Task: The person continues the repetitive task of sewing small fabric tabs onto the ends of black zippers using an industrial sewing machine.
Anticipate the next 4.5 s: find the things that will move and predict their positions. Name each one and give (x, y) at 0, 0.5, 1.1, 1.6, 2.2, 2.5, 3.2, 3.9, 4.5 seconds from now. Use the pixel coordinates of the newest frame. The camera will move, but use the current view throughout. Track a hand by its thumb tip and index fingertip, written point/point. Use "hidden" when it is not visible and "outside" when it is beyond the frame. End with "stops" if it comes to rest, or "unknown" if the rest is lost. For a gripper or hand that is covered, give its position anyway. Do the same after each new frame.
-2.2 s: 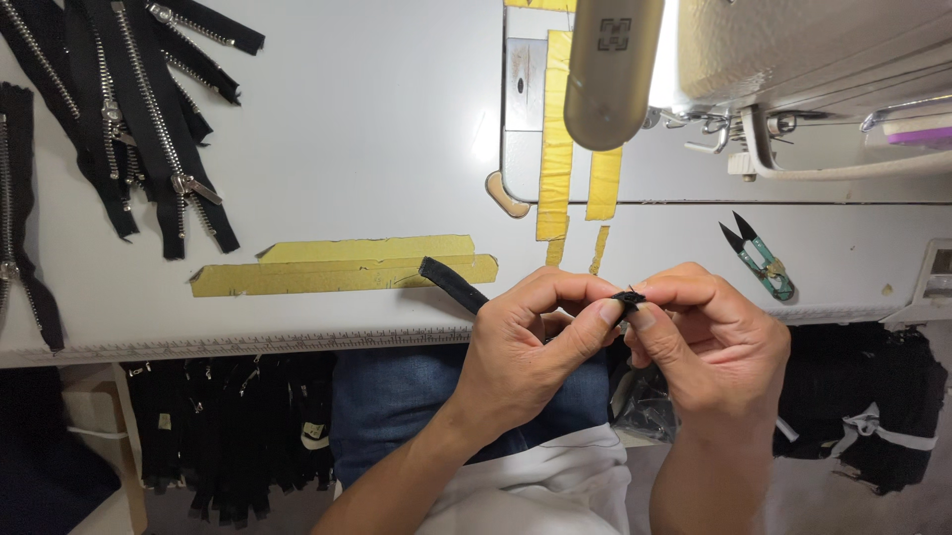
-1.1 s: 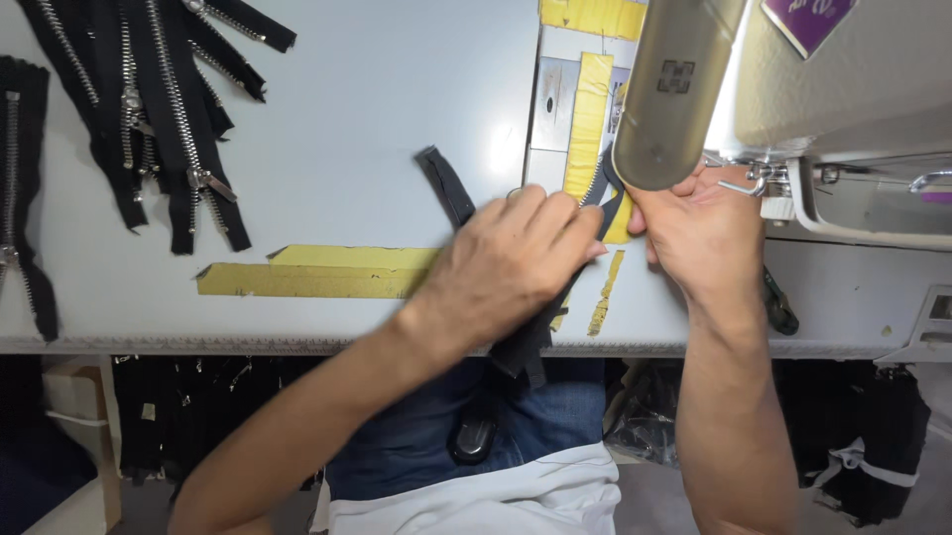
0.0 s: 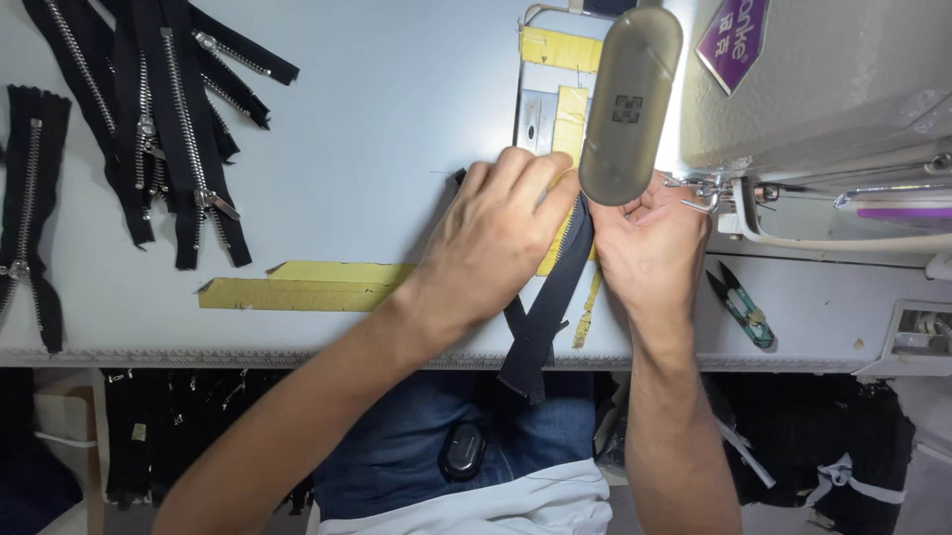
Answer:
open black zipper with metal teeth: (528, 320) (526, 320) (527, 320) (559, 331) (551, 319) (556, 322) (559, 324) (554, 327) (548, 322)
left hand: (552, 201)/(569, 181) (579, 210)/(576, 180) (575, 203)/(578, 181) (560, 220)/(574, 204) (555, 197)/(573, 177) (567, 198)/(580, 176) (566, 206)/(583, 184) (557, 206)/(575, 183) (566, 200)/(574, 178)
right hand: (588, 183)/(605, 209) (600, 184)/(627, 227) (627, 229)/(588, 191) (614, 237)/(586, 186) (617, 236)/(586, 190) (616, 237)/(585, 194) (623, 233)/(591, 191) (626, 223)/(591, 177) (625, 221)/(585, 182)

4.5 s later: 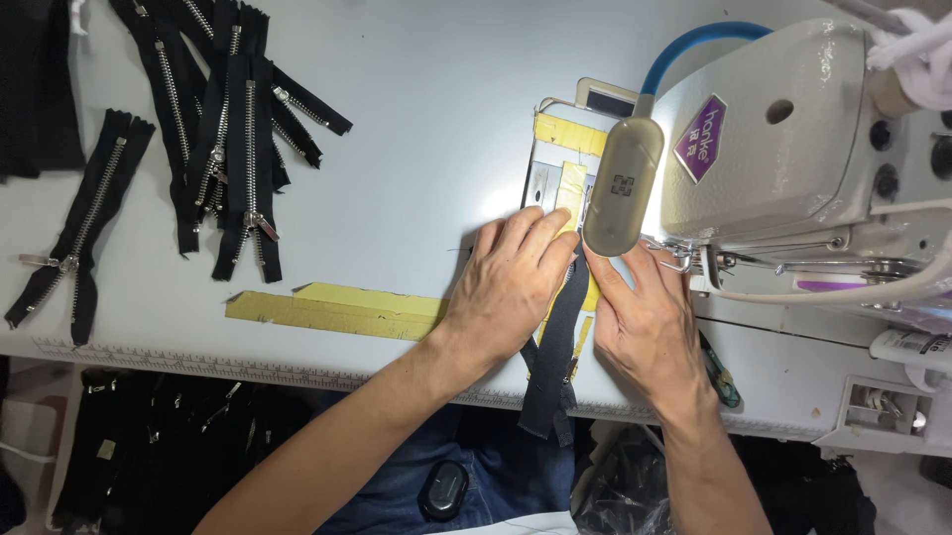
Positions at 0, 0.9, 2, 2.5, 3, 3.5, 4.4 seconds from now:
black fabric strip: (558, 336) (559, 338) (569, 325) (569, 326) (569, 329) (570, 329) (612, 332)
open black zipper with metal teeth: (544, 360) (552, 368) (558, 356) (557, 357) (562, 358) (558, 357) (569, 351)
left hand: (566, 256)/(574, 239) (560, 262)/(577, 242) (578, 249)/(580, 227) (581, 247)/(585, 226) (578, 250)/(579, 235) (580, 249)/(580, 227) (585, 245)/(585, 227)
right hand: (615, 280)/(583, 244) (621, 287)/(585, 245) (627, 271)/(590, 232) (625, 274)/(590, 231) (622, 274)/(590, 238) (629, 272)/(590, 233) (624, 317)/(621, 310)

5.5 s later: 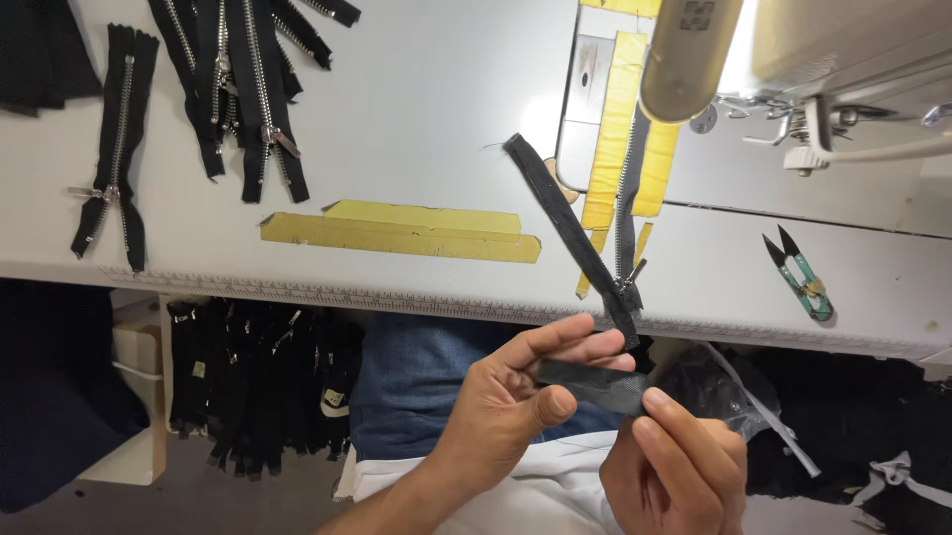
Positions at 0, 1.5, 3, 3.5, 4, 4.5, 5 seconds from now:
black fabric strip: (592, 386) (620, 394) (602, 413) (602, 407) (644, 293) (641, 212) (638, 202)
left hand: (566, 401)/(590, 324) (610, 409)/(619, 379) (628, 420)/(622, 410) (625, 407)/(618, 404) (625, 338)/(620, 332) (597, 321)/(622, 287) (628, 305)/(632, 286)
right hand: (655, 402)/(645, 426) (636, 403)/(638, 386) (650, 424)/(651, 416) (648, 424)/(643, 399) (707, 231)/(695, 242) (670, 119)/(676, 117) (662, 107)/(663, 110)

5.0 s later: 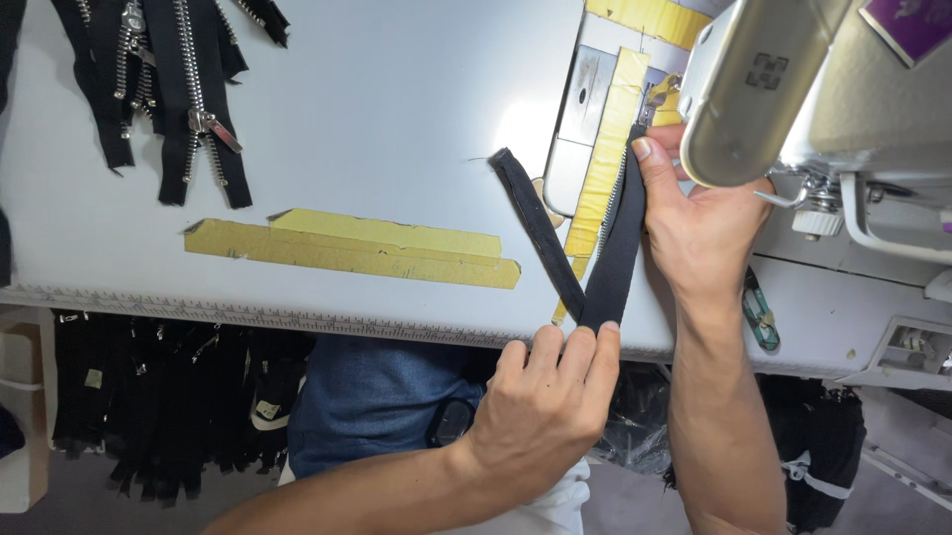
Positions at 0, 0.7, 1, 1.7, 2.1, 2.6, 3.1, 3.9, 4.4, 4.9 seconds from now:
black fabric strip: (619, 238) (627, 233) (613, 267) (606, 272) (608, 269) (610, 275) (623, 257) (619, 259) (627, 265) (619, 286)
left hand: (604, 347)/(608, 326) (657, 372)/(607, 349) (615, 180)/(628, 158) (618, 172)/(629, 145) (615, 175)/(634, 142) (610, 171)/(637, 142) (615, 180)/(618, 166) (614, 180)/(618, 166) (607, 180)/(606, 180) (603, 184)/(604, 187)
right hand: (649, 138)/(649, 141) (646, 131)/(671, 148) (635, 154)/(668, 150) (643, 153)/(657, 168) (661, 171)/(668, 185) (658, 191)/(652, 171) (636, 238)/(651, 202) (641, 233)/(652, 200) (661, 205)/(678, 155) (643, 194)/(634, 161)

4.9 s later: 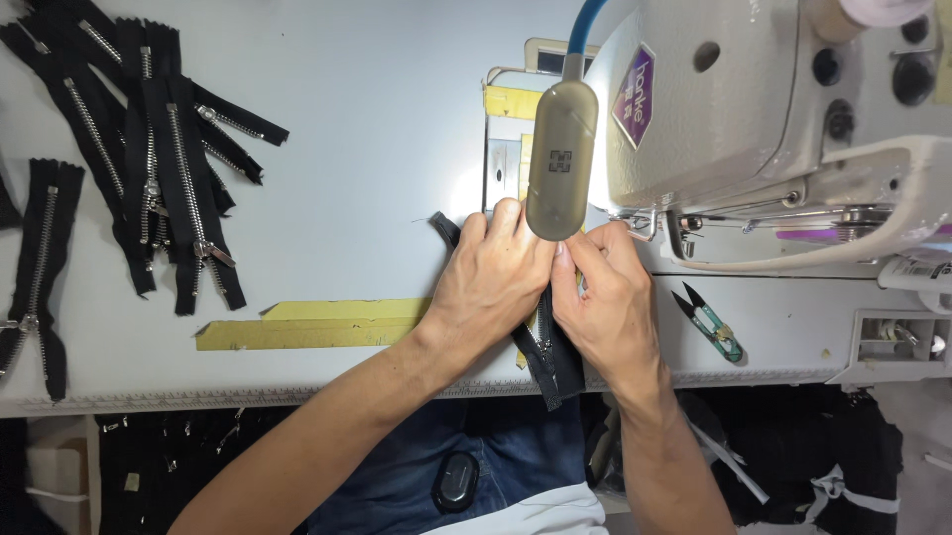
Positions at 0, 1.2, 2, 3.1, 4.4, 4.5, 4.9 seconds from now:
black fabric strip: (562, 324) (555, 328) (561, 324) (560, 302) (567, 315) (571, 315) (558, 298)
left hand: (528, 242)/(532, 244) (542, 244)/(534, 235) (539, 240)/(535, 227) (538, 229)/(529, 226) (562, 389)/(561, 367) (546, 390)/(565, 364) (508, 231)/(556, 210)
right hand: (567, 244)/(554, 219) (564, 254)/(558, 220) (554, 257)/(557, 230) (555, 256)/(559, 209) (566, 380)/(563, 361) (572, 381)/(571, 362) (547, 378)/(547, 360)

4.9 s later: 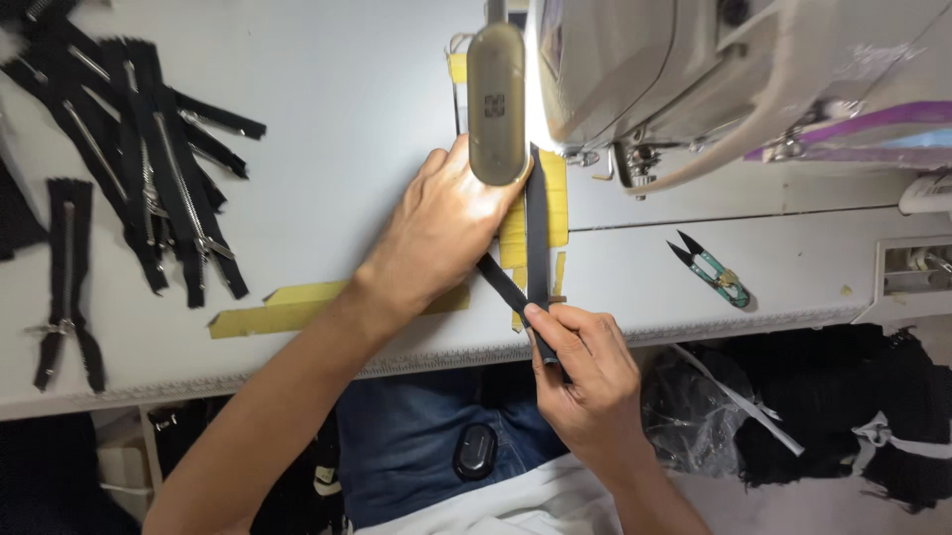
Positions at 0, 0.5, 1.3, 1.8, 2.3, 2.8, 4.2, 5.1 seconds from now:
black fabric strip: (537, 250) (535, 247) (545, 254) (522, 275) (507, 271) (547, 263) (531, 262) (532, 245)
open black zipper with metal teeth: (524, 300) (524, 300) (524, 300) (524, 300) (524, 300) (524, 300) (520, 284) (520, 273)
left hand: (483, 191)/(527, 162) (518, 173)/(492, 185) (525, 238)/(527, 218) (507, 251)/(535, 266) (507, 243)/(534, 264) (501, 246)/(493, 219) (492, 185)/(501, 182) (488, 172)/(493, 169)
right hand: (534, 329)/(530, 309) (535, 328)/(525, 307) (536, 344)/(543, 318) (524, 384)/(530, 350) (562, 166)/(567, 171) (529, 190)/(527, 188) (518, 211)/(510, 184) (523, 187)/(513, 164)

